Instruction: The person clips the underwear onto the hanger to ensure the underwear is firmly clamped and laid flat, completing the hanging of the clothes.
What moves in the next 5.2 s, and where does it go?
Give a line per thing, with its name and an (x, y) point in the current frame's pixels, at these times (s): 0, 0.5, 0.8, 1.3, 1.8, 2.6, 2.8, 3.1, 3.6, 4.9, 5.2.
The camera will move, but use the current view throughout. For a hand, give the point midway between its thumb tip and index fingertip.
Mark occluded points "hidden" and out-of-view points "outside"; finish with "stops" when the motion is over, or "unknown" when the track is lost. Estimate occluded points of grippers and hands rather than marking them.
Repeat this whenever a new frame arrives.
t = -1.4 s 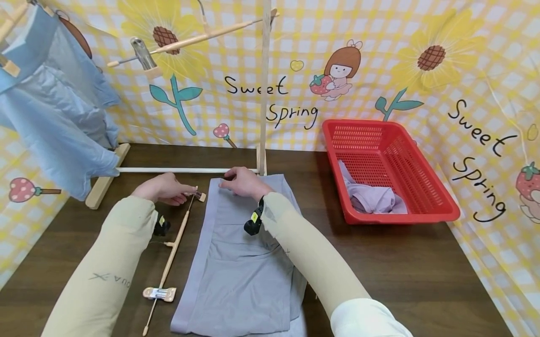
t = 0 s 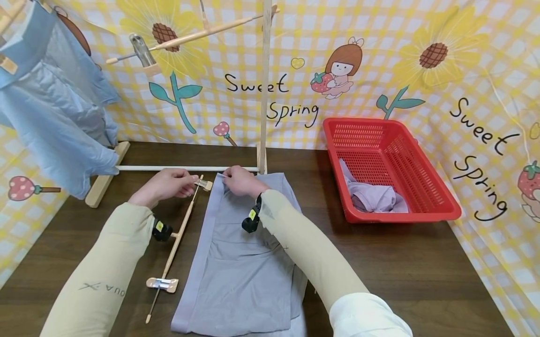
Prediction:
wooden clip hanger: (179, 239) (180, 239) (182, 240) (193, 236) (194, 235) (194, 234) (194, 234) (194, 234) (195, 234) (196, 235) (189, 235)
left hand: (190, 182) (191, 182) (193, 182) (196, 181) (198, 184) (172, 204) (170, 217) (164, 241) (169, 266) (191, 278) (181, 272)
right hand: (215, 181) (211, 177) (210, 174) (214, 170) (216, 171) (216, 174) (218, 177) (217, 185) (209, 225) (194, 254) (193, 252)

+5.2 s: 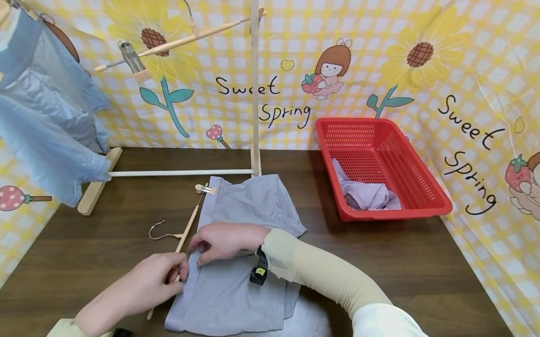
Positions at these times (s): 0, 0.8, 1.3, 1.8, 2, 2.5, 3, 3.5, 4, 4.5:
wooden clip hanger: (183, 239) (180, 241) (179, 241) (184, 237) (186, 235) (189, 231) (186, 229) stops
left hand: (176, 276) (157, 276) (149, 281) (150, 278) (151, 275) (154, 269) (150, 266) stops
right hand: (188, 256) (188, 256) (188, 256) (183, 271) (183, 272) (188, 277) (187, 277) (187, 278) (179, 269) (177, 265)

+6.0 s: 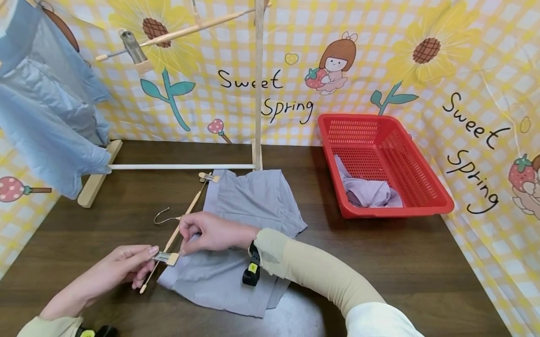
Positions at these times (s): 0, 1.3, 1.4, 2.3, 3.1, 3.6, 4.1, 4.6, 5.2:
grey-lavender boxer briefs: (233, 255) (233, 252) (233, 252) (234, 245) (232, 245) (217, 238) (188, 229) (169, 216) (127, 207)
wooden clip hanger: (180, 224) (194, 210) (195, 209) (181, 228) (188, 223) (183, 212) (166, 198) (146, 185) (95, 174)
left hand: (148, 258) (173, 261) (174, 261) (175, 236) (180, 214) (174, 196) (156, 174) (134, 161) (83, 145)
right hand: (178, 245) (174, 241) (175, 239) (217, 218) (235, 216) (231, 225) (222, 230) (221, 226) (224, 196)

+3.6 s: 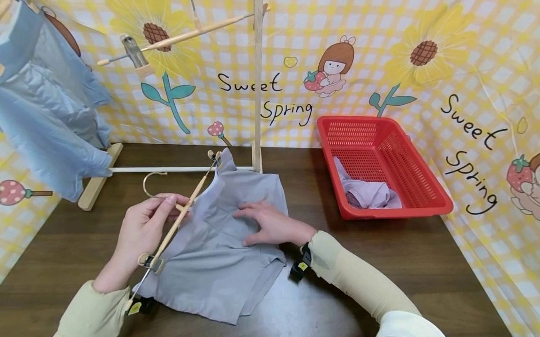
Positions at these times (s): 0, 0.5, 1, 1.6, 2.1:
grey-lavender boxer briefs: (218, 240) (189, 231) (170, 218) (128, 209) (102, 201)
wooden clip hanger: (183, 213) (167, 200) (147, 187) (96, 177) (64, 163)
left hand: (174, 198) (157, 177) (135, 163) (84, 148) (52, 132)
right hand: (231, 227) (222, 231) (221, 228) (225, 198) (249, 147)

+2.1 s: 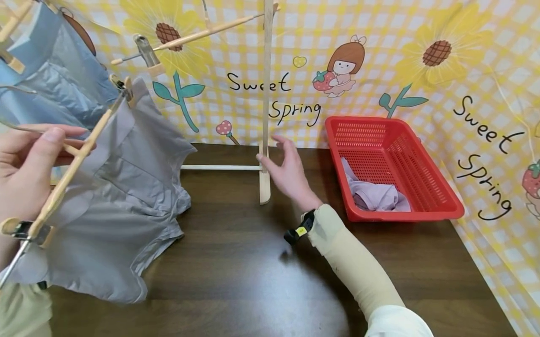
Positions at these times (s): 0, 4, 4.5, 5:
grey-lavender boxer briefs: (114, 197) hidden (118, 102) (118, 102)
wooden clip hanger: (79, 159) hidden (98, 31) (98, 31)
right hand: (256, 146) (253, 103) stops

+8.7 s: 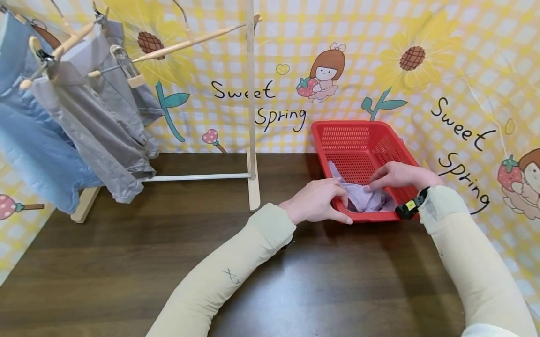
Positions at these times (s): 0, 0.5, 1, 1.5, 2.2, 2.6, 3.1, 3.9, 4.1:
lilac boxer briefs: (364, 197) (367, 192) (368, 172) (352, 155) (322, 170) (301, 166) (254, 168) (218, 218) (203, 223)
left hand: (337, 215) (337, 215) (340, 208) (330, 161) (298, 137) (274, 125) (203, 100) (184, 141) (193, 151)
right hand: (357, 185) (366, 181) (369, 146) (352, 129) (333, 136) (303, 169) (309, 174) (324, 178) (306, 190)

